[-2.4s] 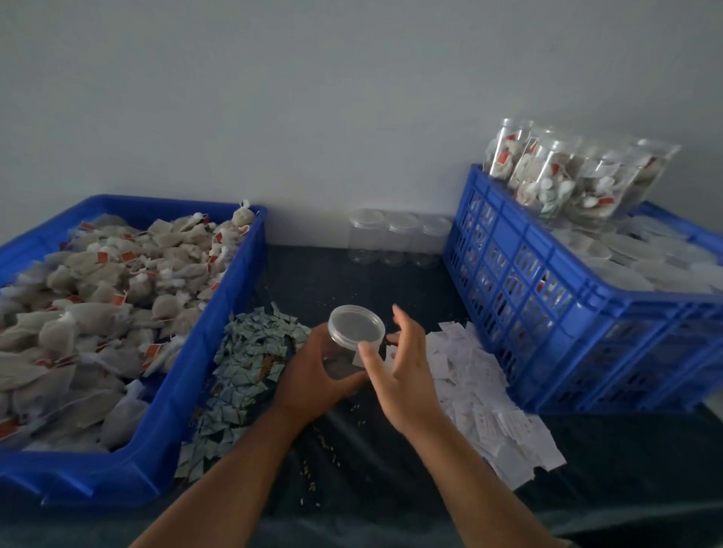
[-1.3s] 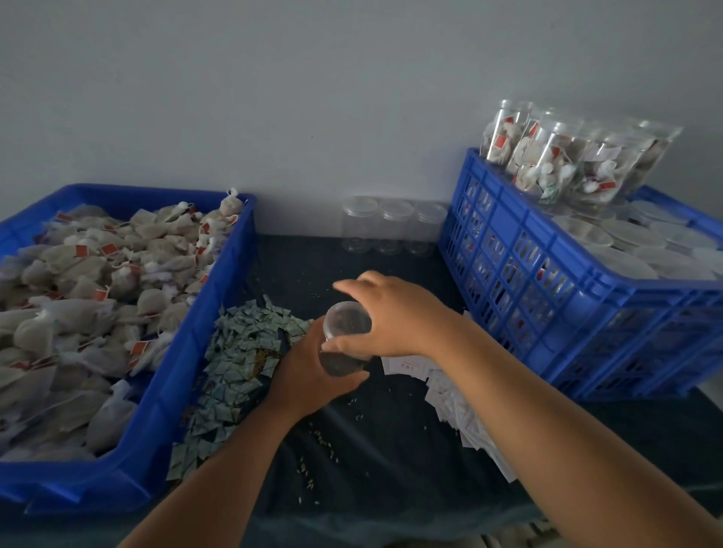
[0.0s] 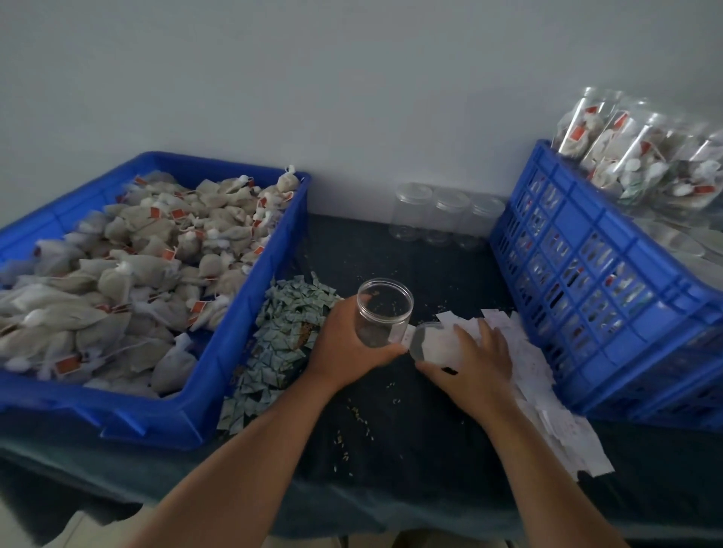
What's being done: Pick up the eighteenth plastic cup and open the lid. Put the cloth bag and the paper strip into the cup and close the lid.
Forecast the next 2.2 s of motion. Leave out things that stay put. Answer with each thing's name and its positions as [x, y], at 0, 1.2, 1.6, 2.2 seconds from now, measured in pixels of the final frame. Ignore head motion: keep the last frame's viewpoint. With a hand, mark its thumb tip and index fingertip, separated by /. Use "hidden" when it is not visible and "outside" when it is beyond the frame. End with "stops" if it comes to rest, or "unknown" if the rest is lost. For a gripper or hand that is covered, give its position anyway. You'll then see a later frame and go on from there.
bunch of white cloth bags with red tags: [172, 367] hidden [122, 321] [390, 256]
right hand: [416, 362]/[455, 327] [166, 391]/[183, 371] [139, 328]/[143, 303] [391, 255]/[387, 252]

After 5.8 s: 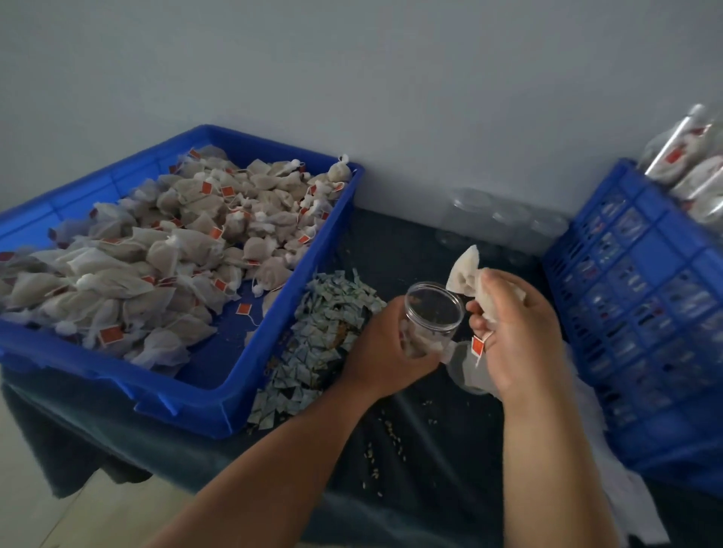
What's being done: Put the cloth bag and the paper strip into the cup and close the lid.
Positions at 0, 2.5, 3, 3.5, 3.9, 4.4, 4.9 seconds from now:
bunch of white cloth bags with red tags: [479, 287] hidden hidden [423, 330] [421, 336] hidden hidden
bunch of white cloth bags with red tags: [212, 288] [187, 294] [234, 258] [483, 283] [452, 282] [511, 290] [448, 288]
right hand: [484, 274]/[474, 277] [200, 305]/[213, 311] [231, 236]/[212, 256] [483, 266]/[468, 274] [460, 270]/[456, 291] [502, 277]/[489, 287] [444, 296]/[450, 280]

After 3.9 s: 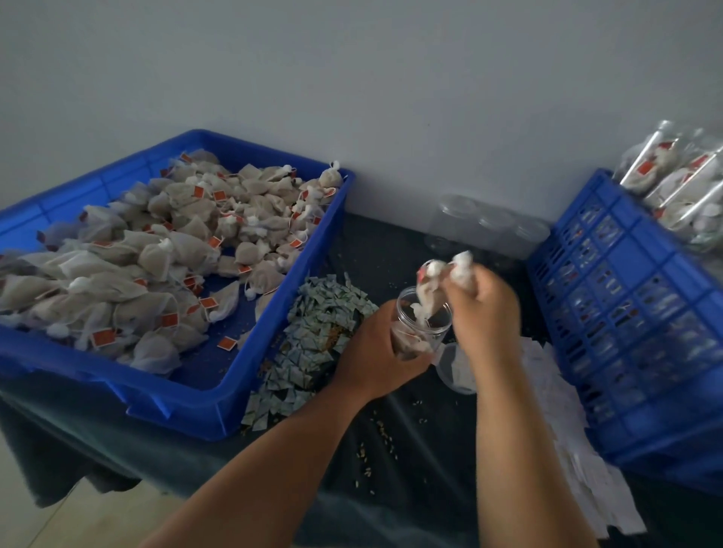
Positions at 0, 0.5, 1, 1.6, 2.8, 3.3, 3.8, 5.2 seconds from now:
bunch of white cloth bags with red tags: [441, 285] [496, 292] [437, 291] [422, 328] hidden hidden hidden hidden
white cloth bag with red tag: hidden hidden hidden hidden hidden [232, 270] [333, 228] hidden
right hand: [448, 273]/[444, 294] [488, 280]/[476, 290] [433, 298]/[439, 283] [428, 223]/[425, 305] [251, 338]/[256, 316] [221, 259]/[221, 260] [328, 228]/[328, 221] [277, 369]/[291, 345]

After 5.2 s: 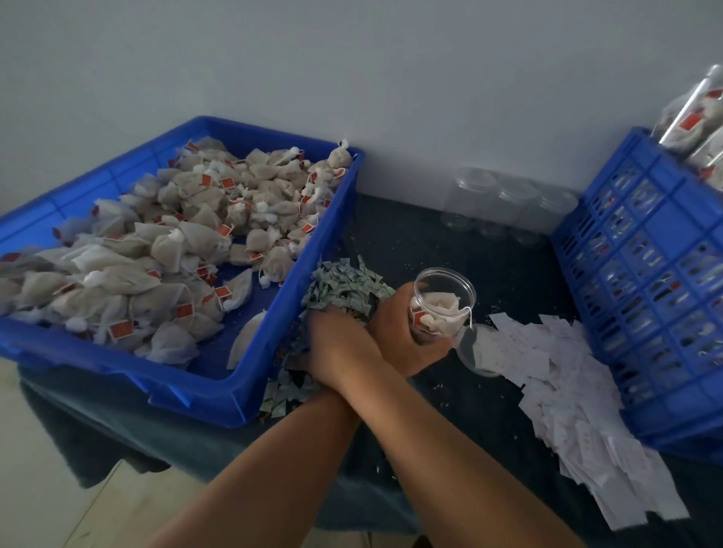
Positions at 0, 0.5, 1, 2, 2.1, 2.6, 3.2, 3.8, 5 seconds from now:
small green sachet: hidden hidden [471, 267] [452, 306] [452, 307] [454, 307] [450, 305] [458, 307] hidden
white paper slip with red print: hidden hidden hidden hidden [561, 369] [581, 350] [463, 280] [442, 298] [444, 298]
right hand: [293, 357]/[306, 332] [318, 324]/[321, 293] [483, 275]/[485, 275] [547, 374]/[556, 370] [532, 374]/[549, 349] [578, 351]/[571, 347] [473, 278]/[471, 295] [473, 289]/[481, 314] [476, 367]/[480, 366]

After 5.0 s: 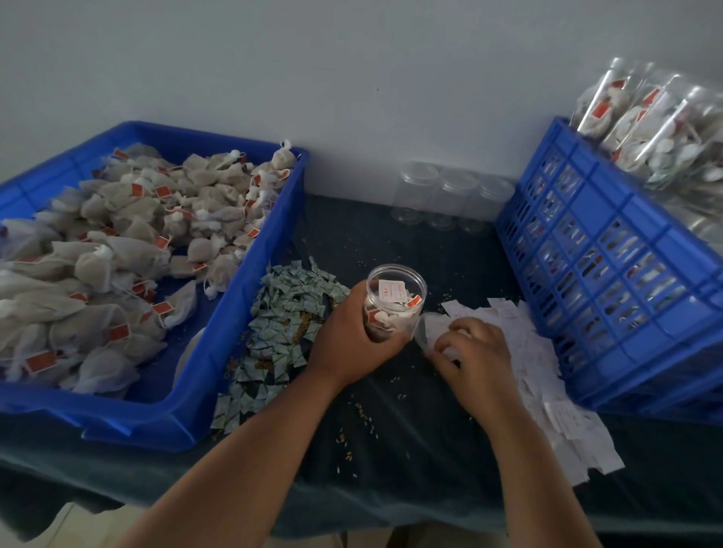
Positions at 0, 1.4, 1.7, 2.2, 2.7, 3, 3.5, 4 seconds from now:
clear round plastic lid: [438, 337] [395, 281] [393, 288] stops
right hand: [430, 356]/[434, 354] [380, 275]/[388, 252] [396, 318]/[367, 260] [395, 320]/[371, 262] [378, 324]/[410, 278] [385, 322]/[385, 278] [394, 321]/[399, 268] [382, 316]/[364, 265]

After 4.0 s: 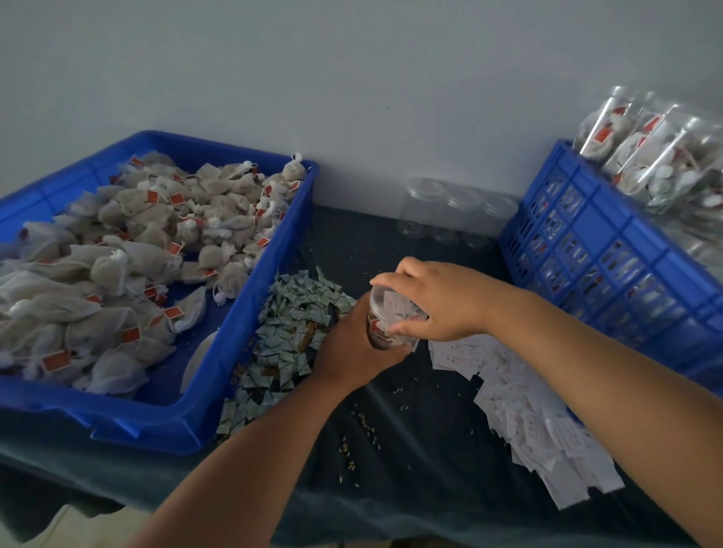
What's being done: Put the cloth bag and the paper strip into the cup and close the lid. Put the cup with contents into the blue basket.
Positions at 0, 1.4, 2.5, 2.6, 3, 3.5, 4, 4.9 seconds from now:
clear plastic jar: [393, 318] outside outside outside outside hidden hidden hidden
clear round plastic lid: [396, 301] outside outside outside outside hidden hidden hidden
white cloth bag with red tag: [389, 328] outside outside outside outside hidden hidden hidden
left hand: [411, 348]/[392, 298] outside outside outside [674, 260]/[672, 267] [395, 329]/[378, 347] [383, 325]/[371, 345] [387, 329]/[365, 348]
right hand: [388, 328]/[371, 277] outside outside outside [716, 270]/[699, 292] [417, 356]/[421, 370] [398, 243]/[424, 209] [401, 216]/[415, 190]

